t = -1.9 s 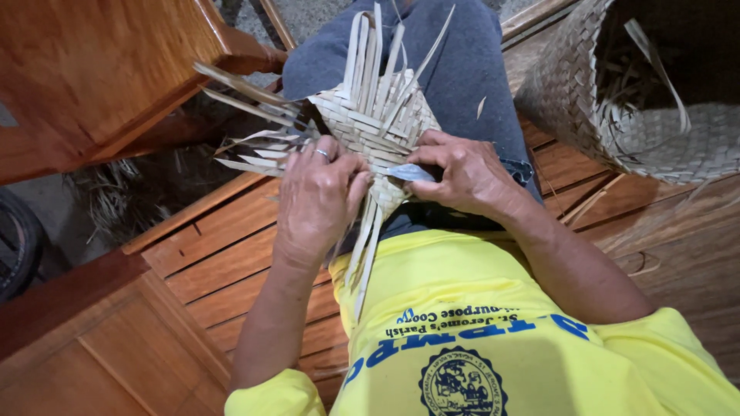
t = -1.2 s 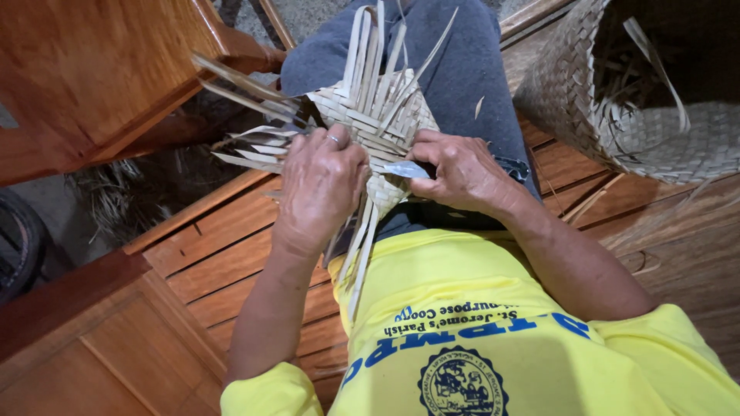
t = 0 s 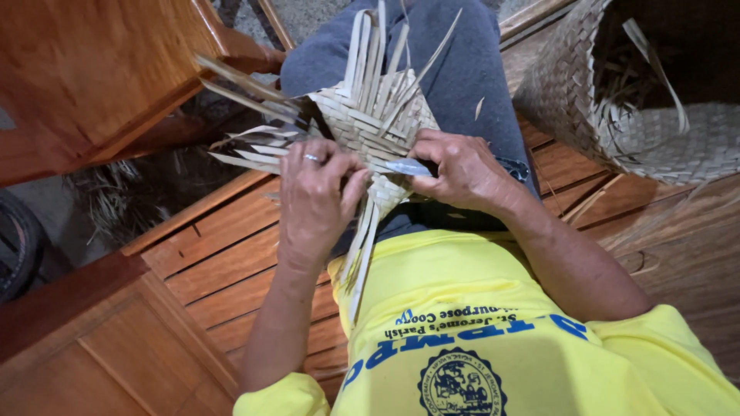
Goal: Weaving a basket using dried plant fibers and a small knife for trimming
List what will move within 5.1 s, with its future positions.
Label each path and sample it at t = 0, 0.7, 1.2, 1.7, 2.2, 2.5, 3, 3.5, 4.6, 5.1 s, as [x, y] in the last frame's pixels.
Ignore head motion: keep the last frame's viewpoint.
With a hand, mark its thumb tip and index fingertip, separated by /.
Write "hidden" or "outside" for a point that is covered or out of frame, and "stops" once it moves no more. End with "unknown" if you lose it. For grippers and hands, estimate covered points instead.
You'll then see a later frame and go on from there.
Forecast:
small unfinished woven basket: [376, 134] [377, 137] [374, 138] [377, 162] [380, 159] [383, 156] [382, 157] [381, 158] [384, 156] [381, 151]
small knife: [414, 168] [421, 159] [418, 144] [426, 177] [430, 174] [429, 174] [427, 176] [426, 178] [426, 175] [433, 184]
left hand: [365, 171]/[359, 172] [371, 181]/[323, 144] [386, 173]/[358, 132] [384, 204]/[368, 168] [389, 219]/[382, 196] [397, 210]/[392, 197] [381, 194]/[376, 192] [375, 199]/[372, 196] [381, 195]/[378, 193] [370, 190]/[372, 185]
right hand: [405, 181]/[420, 166] [416, 175]/[417, 167] [411, 161]/[415, 155] [421, 193]/[423, 191] [422, 190]/[424, 186] [423, 189]/[424, 187] [422, 192]/[426, 188] [422, 193]/[424, 189] [420, 191]/[423, 186] [423, 197]/[422, 167]

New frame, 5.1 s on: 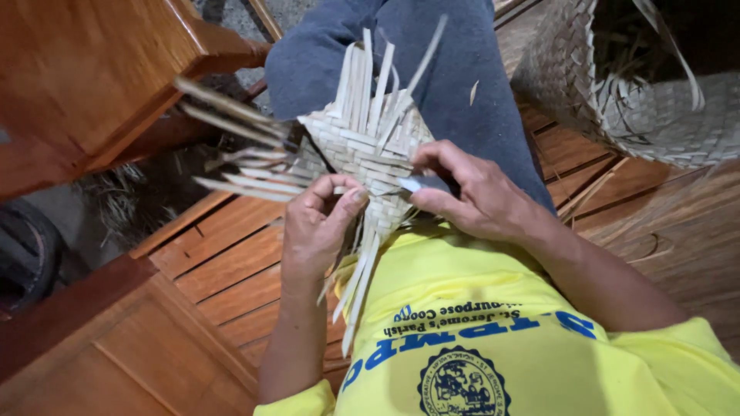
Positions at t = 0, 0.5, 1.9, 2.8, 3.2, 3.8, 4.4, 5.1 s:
small knife: [425, 185] [401, 197] stops
left hand: [360, 195]/[363, 189] [371, 200]/[362, 191] [372, 208]/[355, 177] [365, 195]/[359, 184] [367, 197]/[359, 190] [358, 196]/[362, 191] [356, 210]/[365, 195] [354, 199]/[353, 192]
right hand: [416, 199]/[414, 166] [382, 203]/[390, 181] [387, 217]/[396, 192] [384, 214]/[395, 195] stops

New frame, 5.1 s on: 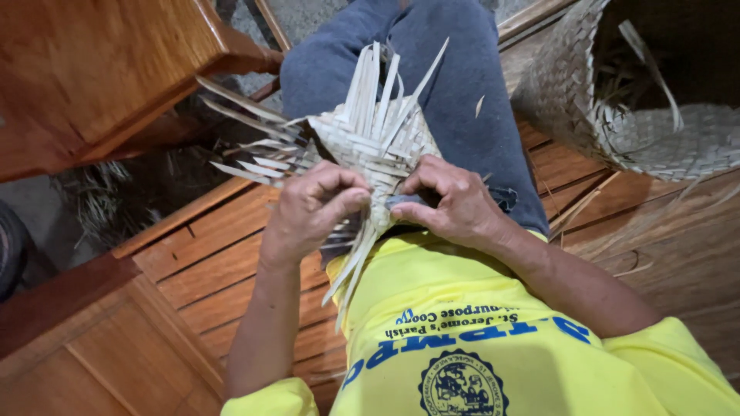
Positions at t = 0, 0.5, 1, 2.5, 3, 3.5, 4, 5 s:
left hand: [368, 196]/[367, 190] [367, 204]/[365, 198] [368, 204]/[366, 201] [366, 203]/[364, 205] [377, 202]/[366, 207] [381, 202]/[371, 202] [369, 197]/[366, 196] [375, 195]/[376, 161]
right hand: [393, 210]/[405, 196] [394, 210]/[404, 195] [395, 212]/[404, 196] [400, 211]/[393, 196] [401, 211]/[394, 196] [405, 211]/[401, 196] stops

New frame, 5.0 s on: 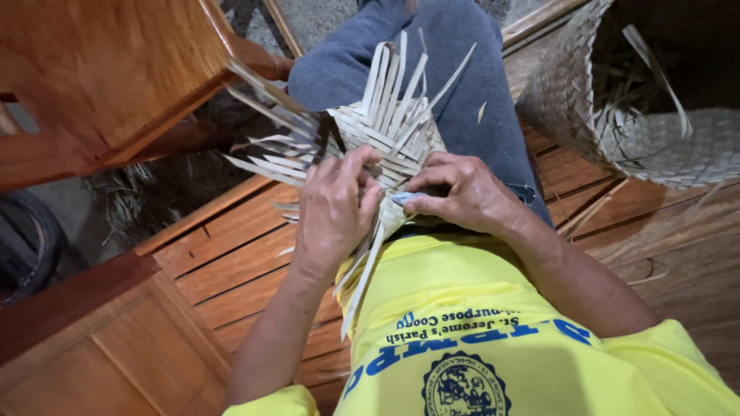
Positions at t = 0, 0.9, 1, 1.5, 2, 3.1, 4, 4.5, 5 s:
small unfinished woven basket: [387, 149] [382, 151] [382, 151] [382, 150] [377, 151] [367, 149] [345, 158] [338, 156] [340, 153]
small knife: [410, 198] [411, 193] [412, 193] [414, 191] [411, 193] [412, 196] [470, 238] [390, 171] [373, 188]
left hand: [377, 191]/[377, 157] [372, 187]/[376, 152] [373, 188]/[380, 156] [375, 204]/[341, 164] [375, 192]/[351, 148] [363, 203]/[353, 172] [345, 204]/[351, 197] [350, 221]/[356, 219] [347, 224]/[346, 222]
right hand: [409, 210]/[407, 191] [412, 208]/[407, 186] [414, 205]/[408, 186] [415, 201]/[410, 183] [415, 206]/[407, 187] [414, 203]/[406, 185] [477, 202]/[460, 196] [401, 228]/[394, 156] [388, 201]/[384, 189]

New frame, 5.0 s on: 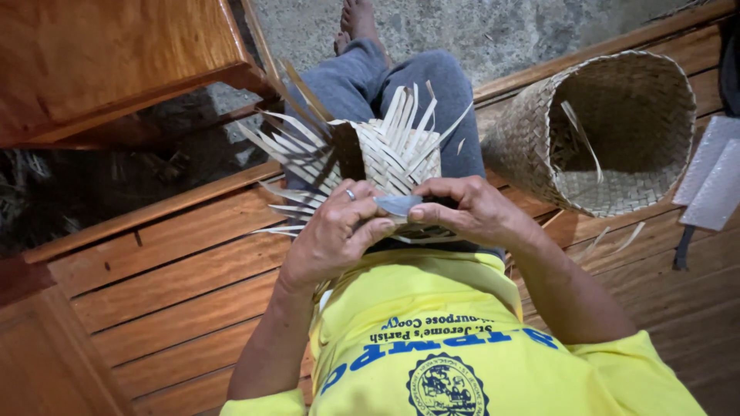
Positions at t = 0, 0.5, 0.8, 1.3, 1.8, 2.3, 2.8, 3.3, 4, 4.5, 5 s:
small unfinished woven basket: [387, 168] [391, 166] [395, 164] [399, 172] [404, 172] [398, 167] [405, 165] [398, 174] [392, 173] [398, 179] [396, 186]
small knife: [402, 205] [404, 208] [405, 210] [687, 95] [518, 206] [447, 186] [421, 198] [430, 185] [406, 217] [424, 224] [416, 224]
left hand: [396, 225]/[389, 226] [397, 224]/[393, 218] [393, 218]/[392, 210] [380, 201]/[378, 204] [388, 188]/[386, 195] [383, 190]/[381, 197] [405, 218]/[400, 220] [386, 203]/[389, 208] [372, 202]/[344, 173] [390, 211]/[381, 183] [394, 213]/[383, 187]
right hand: [416, 218]/[410, 207] [421, 219]/[417, 215] [423, 217]/[418, 219] [664, 136]/[669, 122] [531, 208]/[523, 200] [456, 195]/[451, 175] [425, 208]/[422, 190] [433, 199]/[425, 186] [415, 228]/[404, 206] [444, 232]/[424, 212] [430, 225]/[411, 214]

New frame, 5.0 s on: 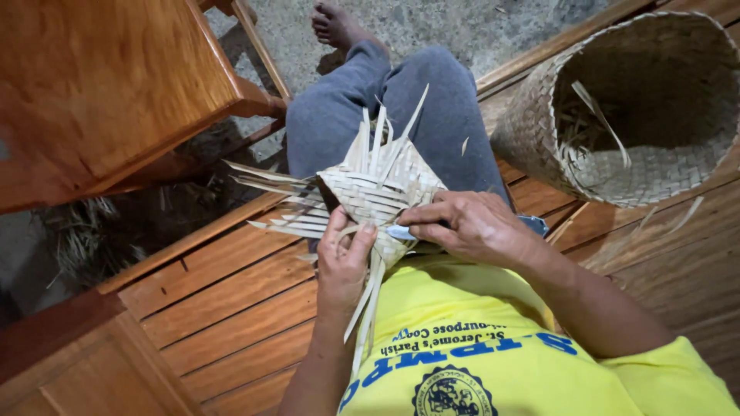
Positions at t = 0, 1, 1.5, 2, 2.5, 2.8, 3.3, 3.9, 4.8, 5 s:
small unfinished woven basket: [378, 196] [369, 192] [368, 190] stops
left hand: [377, 225]/[366, 198] [376, 231]/[368, 213] [377, 233]/[366, 215] [376, 241]/[386, 231] [373, 232]/[372, 234] [371, 238]/[367, 234] [361, 240]/[359, 236] [366, 236]/[362, 235] [367, 234]/[356, 238] [365, 230]/[353, 230]
right hand: [417, 233]/[399, 222] [409, 243]/[404, 225] [404, 242]/[399, 224] [409, 243]/[402, 222] [405, 243]/[396, 224] [403, 243]/[398, 223] [403, 243]/[396, 221] [406, 241]/[394, 220] [406, 246]/[392, 230] [407, 247]/[391, 227]

